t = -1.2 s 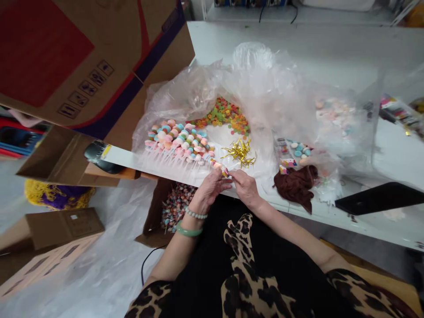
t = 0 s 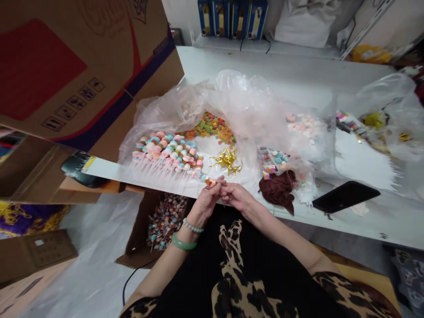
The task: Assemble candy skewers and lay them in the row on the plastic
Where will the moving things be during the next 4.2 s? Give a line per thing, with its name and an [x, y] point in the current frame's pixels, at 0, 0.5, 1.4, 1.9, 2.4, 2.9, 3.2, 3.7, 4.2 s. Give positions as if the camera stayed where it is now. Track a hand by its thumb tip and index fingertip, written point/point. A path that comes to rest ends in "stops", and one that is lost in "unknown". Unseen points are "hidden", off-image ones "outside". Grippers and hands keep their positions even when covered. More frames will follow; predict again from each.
wrapped marshmallow candy skewer: [208, 181] [214, 167] [201, 167] [218, 167] [223, 170] [217, 166] [214, 163] [219, 200] hidden
gold twist tie: hidden hidden [222, 153] [215, 171] [215, 180] [209, 172] [207, 168] [215, 200] hidden
left hand: [222, 183]/[224, 183] [214, 183]/[215, 191] [202, 174]/[203, 181] [217, 174]/[213, 185] [217, 181]/[214, 192] [207, 196]/[206, 202] [209, 177]/[213, 176] [216, 205]/[214, 204] unknown
right hand: [217, 189]/[218, 192] [206, 176]/[210, 174] [220, 153]/[221, 154] [219, 179]/[214, 175] [217, 188]/[216, 180] [213, 196]/[214, 202] [210, 172]/[211, 182] [212, 197]/[216, 204] [263, 164]/[264, 160]

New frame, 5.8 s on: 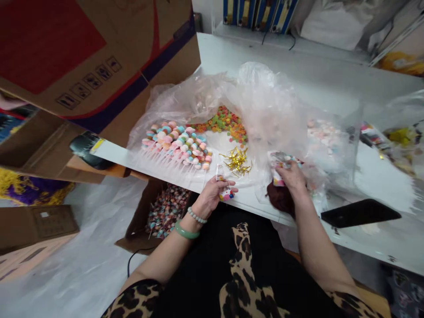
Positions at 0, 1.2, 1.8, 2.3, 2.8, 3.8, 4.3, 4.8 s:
pastel marshmallow candy skewer: [207, 160] [221, 168] [231, 154] [238, 145] [236, 147] [223, 178] [221, 185] [220, 167]
clear candy wrapper with colorful print: [226, 191] [188, 193] [186, 140] [211, 141] [216, 123] [211, 175] [214, 175] [216, 176]
left hand: [232, 184]/[227, 182] [191, 187]/[193, 190] [201, 142]/[194, 140] [202, 139]/[204, 139] [217, 131]/[218, 128] [216, 168]/[217, 166] [217, 172]/[218, 172] unknown

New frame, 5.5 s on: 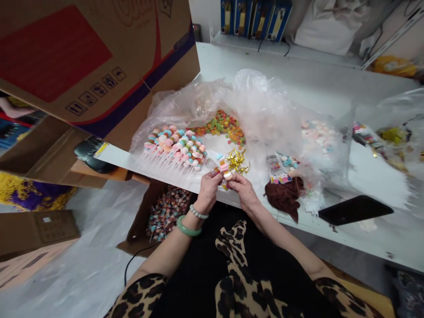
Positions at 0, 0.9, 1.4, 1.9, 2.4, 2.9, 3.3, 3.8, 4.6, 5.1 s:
pastel marshmallow candy skewer: [224, 166] [238, 158] [239, 159] [232, 162] [234, 161] [240, 162] [233, 155] [233, 155] [226, 168] [225, 173]
clear candy wrapper with colorful print: [219, 178] [224, 178] [227, 173] [223, 176] [226, 178] [214, 171] [225, 179] [224, 173] [208, 160] [209, 163]
left hand: [227, 172]/[223, 177] [224, 170]/[224, 172] [228, 170]/[225, 170] [213, 165]/[212, 164] [222, 166]/[225, 173] [210, 164]/[208, 166] [227, 170]/[225, 175] [229, 169]/[227, 176] [206, 155]/[207, 159] [210, 159]/[210, 160]
right hand: [230, 182]/[231, 184] [240, 173]/[241, 173] [231, 177]/[235, 179] [230, 180]/[232, 182] [231, 175]/[231, 179] [241, 179]/[240, 182] [227, 175]/[231, 177] [230, 167]/[234, 174] [238, 182]/[234, 187] [240, 184]/[235, 187]

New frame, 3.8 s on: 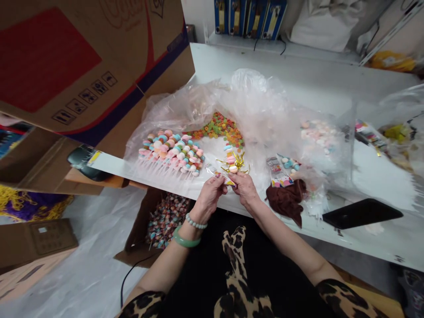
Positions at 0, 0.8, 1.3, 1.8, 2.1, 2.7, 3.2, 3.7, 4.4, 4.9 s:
pastel marshmallow candy skewer: [231, 160] [224, 174] [223, 179] [221, 183] [219, 181] [216, 173] [209, 153] [186, 145] [238, 165] [247, 161]
clear candy wrapper with colorful print: [222, 179] [204, 167] [206, 170] [208, 171] [207, 174] [185, 164] [191, 183] [186, 175] [226, 184] [237, 186]
left hand: [227, 176]/[225, 182] [202, 162]/[204, 165] [206, 166]/[206, 167] [215, 172]/[215, 175] [213, 175]/[214, 180] [191, 161]/[202, 166] [202, 177]/[205, 182] [206, 178]/[209, 182] [231, 179]/[227, 184] [241, 175]/[237, 180]
right hand: [228, 174]/[233, 180] [237, 189]/[233, 194] [239, 191]/[234, 193] [226, 200]/[223, 204] [227, 192]/[227, 199] [225, 185]/[228, 194] [206, 170]/[208, 169] [190, 160]/[194, 160] [234, 186]/[235, 184] [241, 184]/[244, 186]

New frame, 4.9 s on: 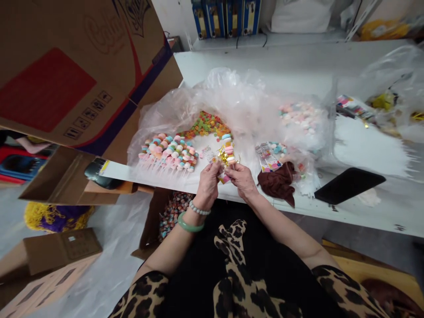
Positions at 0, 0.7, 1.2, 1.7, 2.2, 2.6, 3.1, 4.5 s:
pastel marshmallow candy skewer: [228, 148] [225, 145] [216, 157] [215, 159] [212, 140] [218, 139] [216, 141] [215, 162]
clear candy wrapper with colorful print: [221, 172] [221, 166] [197, 157] [195, 153] [202, 156] [198, 155] [202, 159] [199, 156]
left hand: [222, 161]/[222, 166] [223, 162]/[223, 167] [193, 153]/[196, 155] [191, 151]/[192, 151] [200, 156]/[200, 155] [196, 154]/[197, 155] [206, 158]/[208, 158] [195, 154]/[197, 154]
right hand: [224, 170]/[229, 172] [222, 160]/[226, 166] [228, 170]/[225, 173] [230, 172]/[225, 172] [214, 159]/[211, 161] [219, 158]/[217, 160] [218, 160]/[217, 161] [234, 171]/[229, 172]

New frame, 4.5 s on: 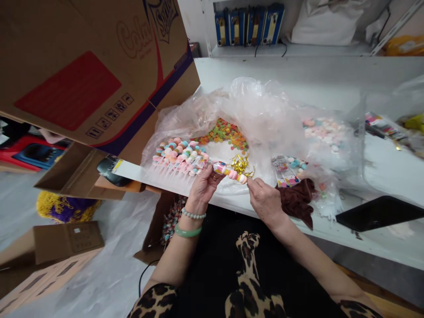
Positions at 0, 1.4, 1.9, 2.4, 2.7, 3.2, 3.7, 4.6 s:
pastel marshmallow candy skewer: [232, 174] [218, 169] [211, 170] [212, 171] [212, 171] [214, 170] [212, 170] [212, 175]
clear candy wrapper with colorful print: [216, 166] [210, 164] [203, 165] [202, 166] [203, 165] [205, 167] [205, 165] [206, 171]
left hand: [213, 164]/[214, 164] [215, 163]/[221, 170] [203, 159]/[205, 161] [202, 163]/[202, 164] [205, 164]/[205, 168] [206, 163]/[207, 169] [211, 166]/[213, 171] [209, 165]/[209, 164]
right hand: [252, 185]/[246, 185] [229, 181]/[226, 185] [223, 183]/[223, 186] [228, 181]/[228, 188] [227, 182]/[225, 188] [231, 180]/[228, 182] [227, 182]/[223, 185] [225, 187]/[222, 189]

